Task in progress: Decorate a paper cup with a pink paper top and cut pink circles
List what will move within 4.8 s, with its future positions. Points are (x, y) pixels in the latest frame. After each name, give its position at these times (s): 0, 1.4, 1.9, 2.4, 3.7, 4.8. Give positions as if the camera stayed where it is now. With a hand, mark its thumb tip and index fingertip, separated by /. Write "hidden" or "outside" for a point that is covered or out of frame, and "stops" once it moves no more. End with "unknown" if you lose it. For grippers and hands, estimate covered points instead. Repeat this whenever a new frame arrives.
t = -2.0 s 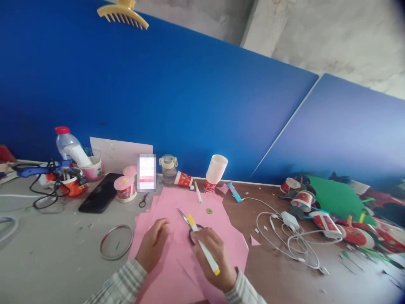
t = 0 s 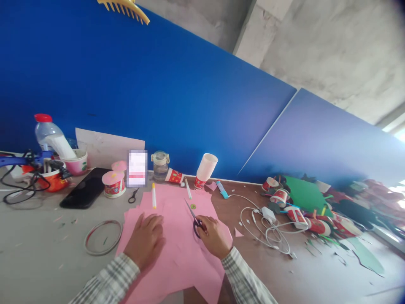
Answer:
black-handled scissors: (196, 220) (190, 217) stops
metal ring: (103, 237) (103, 237) (103, 237) (103, 237) (113, 217) (166, 238)
left hand: (165, 240)/(166, 232) (163, 248)/(167, 242) (163, 248)/(170, 236) (163, 248)/(171, 235) (160, 243)/(170, 232) (156, 229)/(162, 224)
right hand: (199, 228)/(195, 220) (195, 224)/(195, 220) (156, 203)/(157, 197) (156, 200)/(157, 195) (125, 219)/(120, 222) (173, 251)/(165, 255)

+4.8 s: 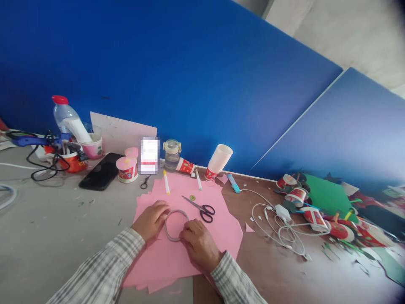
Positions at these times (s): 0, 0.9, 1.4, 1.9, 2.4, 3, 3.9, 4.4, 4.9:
left hand: (166, 216)/(172, 211) (160, 208)/(167, 204) (162, 209)/(169, 205) (163, 209)/(170, 206) (163, 210)/(171, 206) (163, 219)/(171, 205) (163, 218)/(171, 206) (159, 222)/(171, 207) (160, 223)/(172, 208)
right hand: (183, 238)/(175, 241) (184, 238)/(177, 240) (174, 243)/(182, 213) (173, 243)/(180, 213) (173, 243)/(181, 213) (174, 239)/(179, 212) stops

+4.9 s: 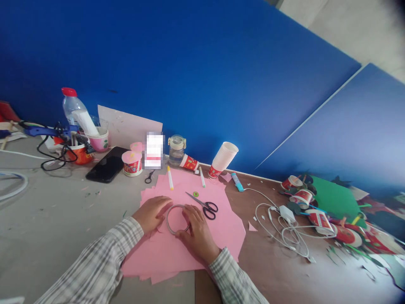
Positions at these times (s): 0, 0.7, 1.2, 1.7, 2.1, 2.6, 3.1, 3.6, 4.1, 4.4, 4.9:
left hand: (163, 216)/(175, 203) (162, 217)/(174, 203) (161, 216)/(174, 203) (161, 216)/(175, 203) (158, 211)/(169, 205) (163, 211)/(170, 206) (165, 224)/(173, 208) (170, 226)/(174, 206) (173, 234)/(178, 205) (173, 234)/(178, 205) (170, 217)/(175, 200)
right hand: (177, 233)/(181, 210) (176, 232)/(181, 211) (176, 233)/(181, 210) (177, 232)/(181, 211) (178, 232)/(182, 210) (180, 231)/(182, 210) (181, 230)/(181, 210) (178, 233)/(182, 210) (186, 223)/(187, 205) (182, 229)/(182, 208) (182, 230)/(182, 211)

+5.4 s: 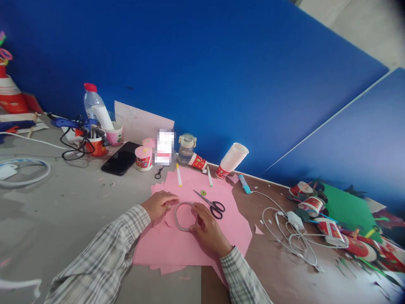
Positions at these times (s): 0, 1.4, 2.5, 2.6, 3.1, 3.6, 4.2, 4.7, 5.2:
left hand: (169, 207)/(181, 199) (166, 207)/(179, 203) (180, 222)/(188, 201) (180, 225)/(189, 201) (179, 226)/(187, 203) (186, 235)/(194, 207) (190, 229)/(204, 211) (188, 238)/(196, 212) (187, 238)/(199, 210)
right hand: (191, 226)/(190, 207) (179, 230)/(182, 206) (178, 229)/(184, 202) (177, 229)/(187, 199) (176, 230)/(190, 198) (183, 227)/(193, 198) (184, 228)/(193, 196) (210, 205)/(208, 193) (211, 175)/(212, 172)

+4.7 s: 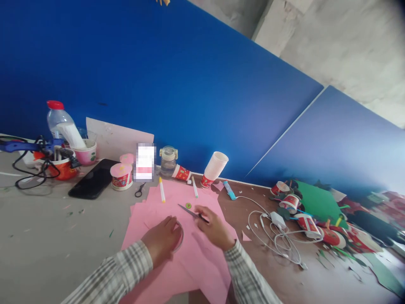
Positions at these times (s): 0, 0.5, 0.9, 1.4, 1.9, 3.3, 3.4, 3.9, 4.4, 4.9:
white marker with green end: (194, 187) (194, 185) (195, 196) (197, 219) (197, 224) (276, 219) (263, 219) (217, 225) (195, 232) (181, 229)
left hand: (173, 262)/(182, 230) (172, 262)/(184, 227) (172, 263)/(182, 229) (176, 219)/(177, 199) (181, 227)/(180, 228) (128, 216)/(139, 219) (133, 216)/(143, 217) (167, 252)/(170, 221) (154, 257)/(163, 222) (155, 257)/(164, 222)
right hand: (195, 219)/(193, 207) (196, 187)/(197, 183) unknown

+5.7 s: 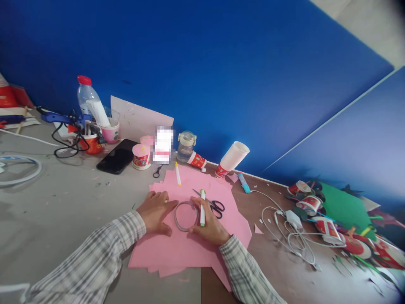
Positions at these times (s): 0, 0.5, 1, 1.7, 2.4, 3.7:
white marker with green end: (202, 209) (199, 210) (199, 210) (198, 210) (198, 210) (210, 202)
left hand: (171, 237)/(179, 202) (172, 237)/(179, 202) (171, 232)/(180, 203) (174, 199)/(184, 198) (190, 233)/(187, 202) (191, 233)/(185, 207)
right hand: (187, 230)/(194, 199) (187, 229)/(190, 201) (186, 229)/(189, 202) (188, 228)/(189, 202) (188, 227)/(188, 203) (208, 198)/(206, 200)

